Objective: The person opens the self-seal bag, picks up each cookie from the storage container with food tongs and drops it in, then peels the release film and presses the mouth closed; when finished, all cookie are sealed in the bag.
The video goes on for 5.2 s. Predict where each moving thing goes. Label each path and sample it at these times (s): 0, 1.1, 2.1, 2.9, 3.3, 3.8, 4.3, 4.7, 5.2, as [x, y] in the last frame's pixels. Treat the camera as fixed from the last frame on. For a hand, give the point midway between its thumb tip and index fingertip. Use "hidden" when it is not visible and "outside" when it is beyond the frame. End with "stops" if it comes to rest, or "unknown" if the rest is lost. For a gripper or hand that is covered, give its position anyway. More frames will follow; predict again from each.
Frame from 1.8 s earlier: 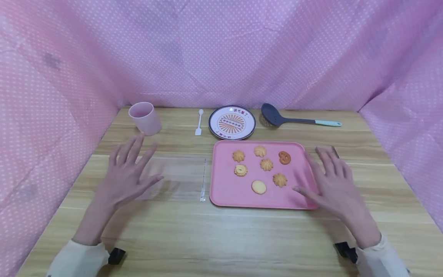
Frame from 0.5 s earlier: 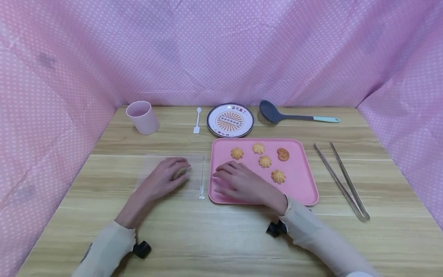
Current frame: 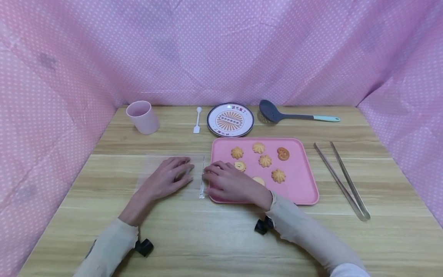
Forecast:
left hand: [190, 174] [189, 172] [182, 168] stops
right hand: [201, 186] [198, 186] [199, 188] [208, 183] [227, 179] [261, 174] [302, 168] [330, 172] [346, 176]

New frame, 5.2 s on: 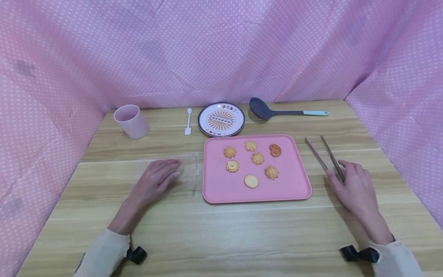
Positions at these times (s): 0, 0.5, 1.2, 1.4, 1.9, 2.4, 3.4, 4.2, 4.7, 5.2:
metal food tongs: [332, 171] [333, 171] [333, 172] [332, 172] [333, 171] [330, 169] [309, 161] [280, 162] [269, 163] [264, 163]
right hand: [337, 168] [337, 171] [337, 173] [337, 173] [338, 173] [336, 171] [315, 165] [288, 168] [277, 169] [272, 167]

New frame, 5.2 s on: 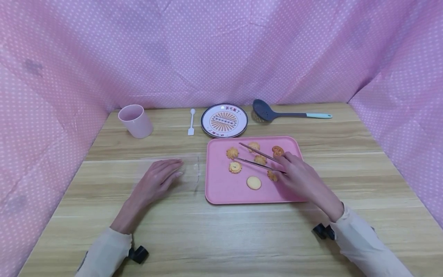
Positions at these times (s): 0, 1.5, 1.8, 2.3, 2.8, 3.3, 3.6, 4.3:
metal food tongs: [269, 164] [263, 162] [263, 162] [262, 162] [259, 162] [254, 165] [249, 166] [235, 170]
golden flower-shaped cookie: [232, 153] [232, 153] [232, 153] [231, 153] [227, 153] [221, 156] [215, 160] [201, 165]
right hand: [275, 168] [267, 168] [267, 168] [267, 168] [265, 167] [261, 168] [255, 170] [242, 173]

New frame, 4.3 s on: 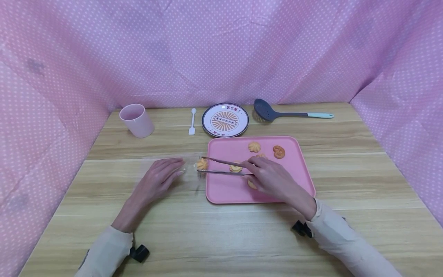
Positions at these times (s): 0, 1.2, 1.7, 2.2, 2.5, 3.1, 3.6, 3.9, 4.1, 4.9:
metal food tongs: [236, 169] [216, 171] [211, 172] [211, 172] [215, 172] [241, 168] [264, 162] [274, 161] [279, 161] [283, 160]
golden flower-shaped cookie: [201, 165] [184, 170] [180, 171] [177, 177] stops
right hand: [243, 172] [220, 174] [216, 175] [215, 176] [220, 175] [247, 171] [270, 167] [280, 167] [286, 166] [289, 167]

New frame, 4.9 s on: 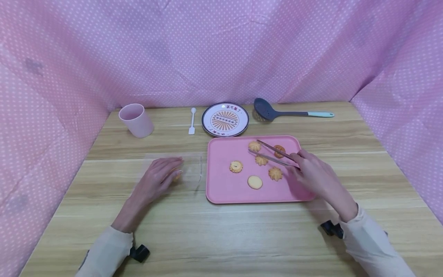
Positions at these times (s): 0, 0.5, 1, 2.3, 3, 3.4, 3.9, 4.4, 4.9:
metal food tongs: [284, 159] [284, 159] [282, 159] [264, 164] [244, 170] [235, 172] [222, 173] [216, 172] [216, 173]
pale flower-shaped cookie: [255, 146] [254, 147] [251, 147] [230, 155] [210, 163] [200, 167] [187, 169] [183, 170] [181, 171]
right hand: [289, 166] [289, 165] [288, 165] [270, 169] [252, 174] [240, 175] [226, 177] [218, 176] [219, 178]

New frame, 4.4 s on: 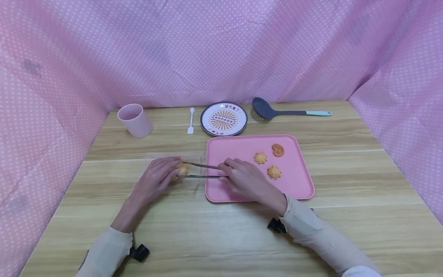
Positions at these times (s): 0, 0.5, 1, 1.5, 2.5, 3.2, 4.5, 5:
metal food tongs: [215, 172] [215, 172] [230, 172] [248, 169] [269, 173] [269, 173] [257, 172] [242, 172]
round swirl ring cookie: [235, 166] [235, 166] [235, 166] [235, 166] [235, 166] [235, 166] [224, 166] [208, 167]
right hand: [217, 175] [218, 177] [234, 176] [255, 173] [276, 178] [276, 178] [265, 177] [249, 176]

